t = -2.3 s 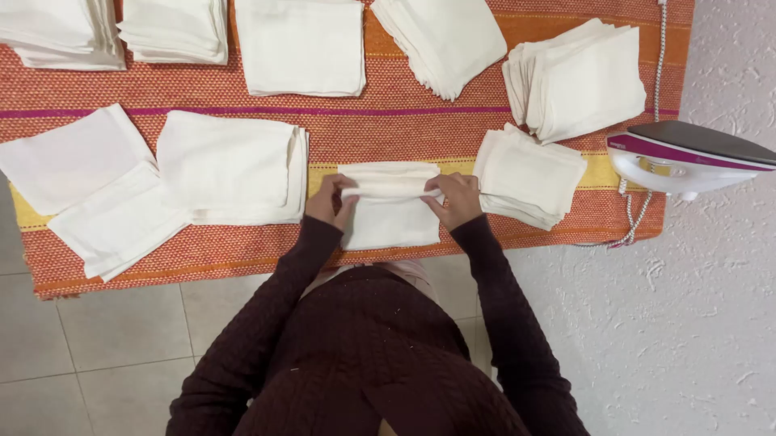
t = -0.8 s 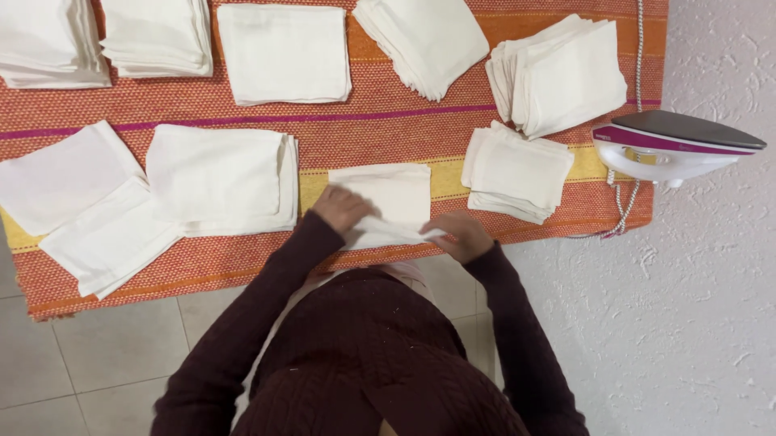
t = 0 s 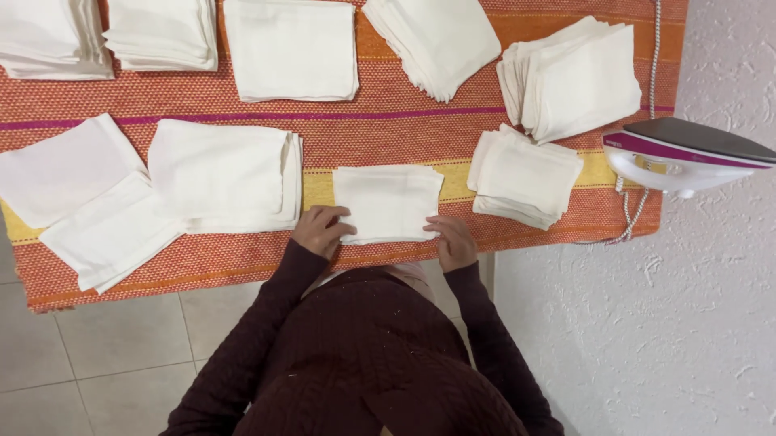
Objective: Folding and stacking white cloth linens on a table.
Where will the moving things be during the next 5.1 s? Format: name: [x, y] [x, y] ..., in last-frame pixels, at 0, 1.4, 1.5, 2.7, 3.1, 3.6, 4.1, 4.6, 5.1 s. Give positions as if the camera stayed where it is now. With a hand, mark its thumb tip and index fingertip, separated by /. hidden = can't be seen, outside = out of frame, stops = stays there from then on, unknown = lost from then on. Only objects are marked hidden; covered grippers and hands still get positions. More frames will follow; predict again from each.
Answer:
small stack of white cloths: [387, 203] [386, 199] [376, 197] [383, 176] [391, 175] [278, 17] [278, 22] hidden hidden
square stack of white cloths: [434, 41] [434, 41] [434, 41] [434, 41] [434, 41] [434, 41] [434, 41] [421, 37] [388, 155]
left hand: [339, 229]/[351, 234] [369, 210]/[379, 175] [366, 201]/[374, 174] [346, 181]/[326, 145] [377, 189]/[357, 177] [218, 36]/outside [324, 41]/outside [326, 46]/[304, 2] [366, 157]/[354, 151]
right hand: [443, 231]/[425, 230] [397, 196]/[411, 170] [371, 214]/[378, 180] [434, 180]/[447, 168] [412, 175]/[426, 170] [326, 36]/outside outside [435, 16]/outside [428, 168]/[434, 157]

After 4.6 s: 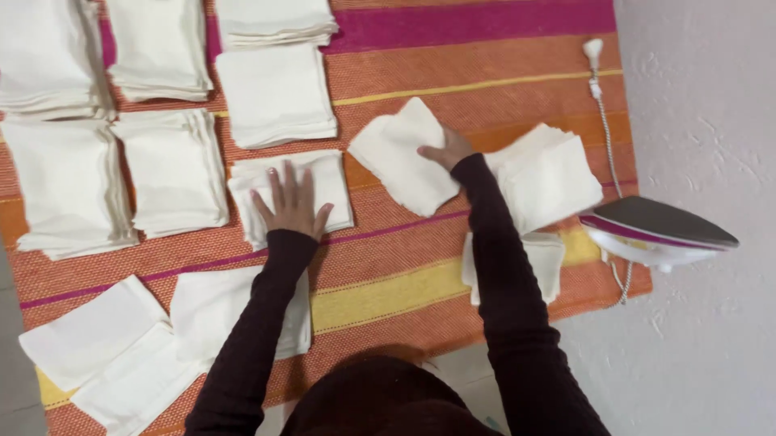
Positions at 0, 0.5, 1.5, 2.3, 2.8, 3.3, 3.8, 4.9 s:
square stack of white cloths: [406, 155] [398, 267] [396, 305] [397, 305] [405, 308] [411, 308] [412, 310] [418, 316]
left hand: [329, 201]/[308, 170] [378, 288]/[365, 277] [433, 361]/[430, 350] [420, 346]/[420, 350] [440, 354]/[444, 350] [432, 344]/[439, 338] [438, 339]/[445, 332] [425, 336]/[425, 320]
right hand: [416, 154]/[427, 131] [435, 291]/[439, 276] [460, 351]/[464, 345] [442, 349]/[448, 350] [471, 350]/[470, 350] [466, 354]/[461, 346] [461, 349]/[465, 337] [463, 351]/[459, 347]

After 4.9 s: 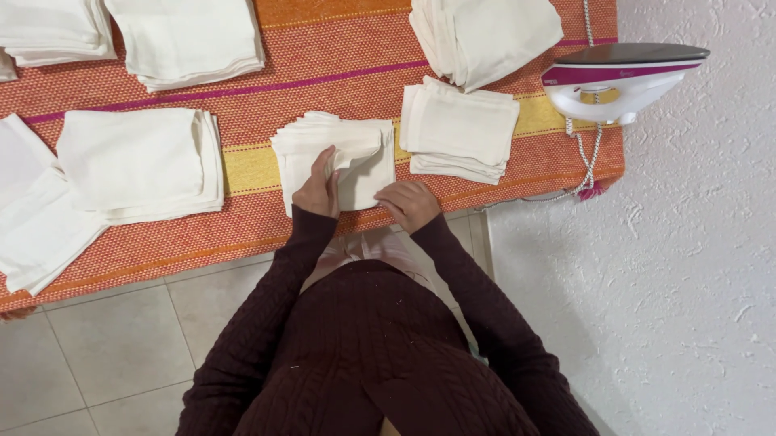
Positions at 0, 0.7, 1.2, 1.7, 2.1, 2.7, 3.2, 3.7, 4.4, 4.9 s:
square stack of white cloths: [335, 163] [336, 158] [329, 159] [343, 77] [351, 33] [339, 14] stops
left hand: [333, 172]/[330, 150] [354, 181]/[335, 146] [355, 187]/[368, 179] [299, 97]/[296, 84] [320, 56]/[307, 35] [301, 3]/outside [301, 1]/outside [287, 17]/[282, 11] [298, 139]/[285, 134] [305, 125]/[285, 111]
right hand: [381, 201]/[377, 197] [374, 174]/[367, 164] [378, 150]/[363, 157] [373, 56]/[368, 41] [402, 13]/outside [372, 7]/outside [378, 16]/outside outside [300, 126]/[291, 112] [306, 129]/[299, 137]

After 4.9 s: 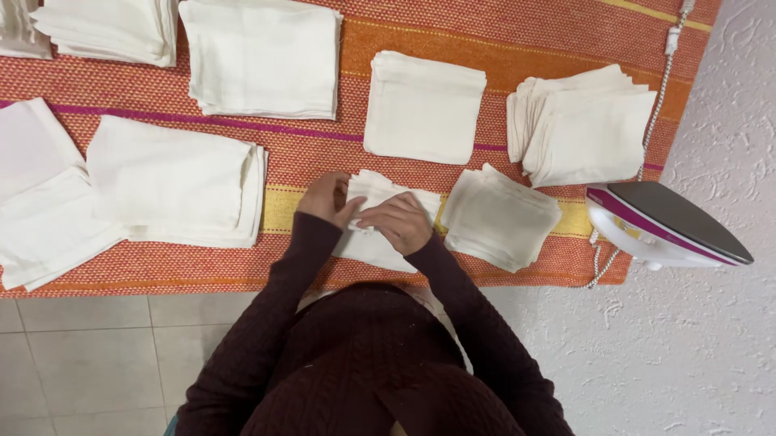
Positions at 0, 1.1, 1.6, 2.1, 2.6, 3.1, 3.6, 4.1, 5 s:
thin stack of white cloths: [383, 223] [387, 227] [385, 228] [385, 227] [386, 230] [388, 228] [396, 210] [356, 199] [484, 218]
single white cloth: [167, 173] [167, 173] [167, 173] [167, 173] [167, 173] [167, 173] [167, 173] [167, 173] [291, 187]
left hand: [363, 202]/[347, 182] [364, 213]/[358, 204] [357, 198]/[347, 191] [364, 208]/[356, 197] [371, 203]/[364, 191] [385, 221]/[370, 191] [348, 216]/[345, 200] [286, 197]/[274, 182] [331, 194]/[324, 181]
right hand: [369, 219]/[361, 225] [374, 209]/[370, 210] [385, 227]/[376, 223] [380, 222]/[376, 219] [383, 217]/[375, 209] [377, 204]/[373, 195] [414, 212]/[416, 196] [385, 195]/[390, 180] [482, 209]/[490, 223]

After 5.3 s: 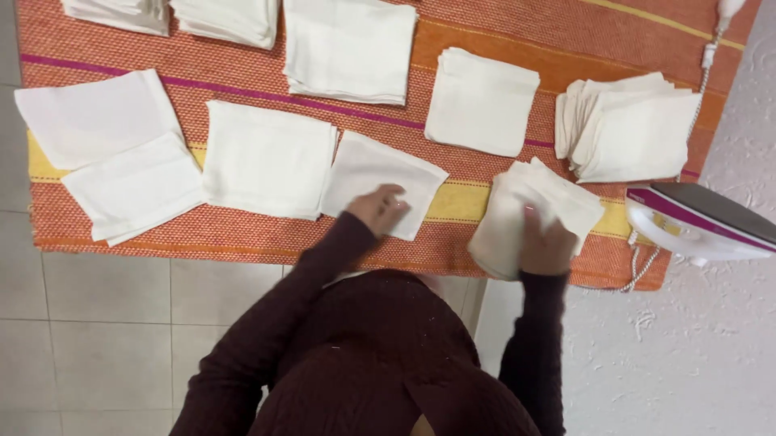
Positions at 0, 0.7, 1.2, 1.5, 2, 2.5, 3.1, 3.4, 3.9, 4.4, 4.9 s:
thin stack of white cloths: [514, 225] [383, 184] [381, 185] [388, 184] [440, 222] [508, 226] [517, 230] [510, 227] [510, 228] [457, 226] [361, 198]
single white cloth: [384, 183] hidden hidden hidden [379, 188] [419, 172] stops
single white cloth: [267, 160] [267, 160] [267, 160] [267, 160] [267, 160] [267, 160] [258, 152] [261, 159] [262, 160] [366, 199] hidden
left hand: [408, 206]/[405, 193] [347, 184]/[333, 163] [296, 193]/[295, 193] [358, 165]/[337, 133] [368, 168]/[349, 166] [333, 179]/[327, 171] [276, 184]/[267, 182] [307, 209]/[293, 190] [291, 193]/[291, 189] [354, 202]/[379, 195] [322, 208]/[314, 197]
right hand: [526, 193]/[530, 211] [415, 185]/[417, 177] [420, 188]/[420, 186] [419, 188]/[421, 183] [469, 215]/[468, 218] [550, 221]/[554, 227] [560, 221]/[561, 220] [555, 220]/[554, 220] [555, 219]/[552, 219] [466, 210]/[479, 237] [396, 182]/[396, 176]

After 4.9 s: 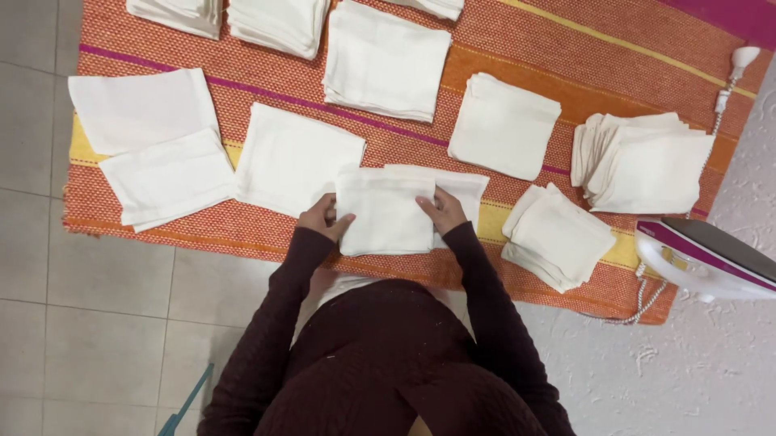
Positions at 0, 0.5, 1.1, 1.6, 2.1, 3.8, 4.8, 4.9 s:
rectangular stack of white cloths: [386, 63] [386, 63] [386, 63] [386, 63] [386, 63] [386, 63] outside outside
square stack of white cloths: [504, 127] [504, 127] [504, 127] [500, 122] [496, 117] outside stops
thin stack of white cloths: [386, 211] [388, 213] [383, 223] [528, 102] [493, 114] hidden hidden hidden
left hand: [348, 217]/[342, 206] [368, 196]/[345, 176] [348, 230]/[340, 214] [471, 126]/[480, 130] [467, 131]/[470, 111] [351, 205]/[358, 183] [348, 198]/[358, 173] [349, 198]/[358, 175]
right hand: [420, 199]/[420, 193] [425, 203]/[424, 188] [418, 225]/[416, 206] [566, 148]/[557, 140] [521, 134]/[545, 129] [478, 33]/[467, 23] outside outside

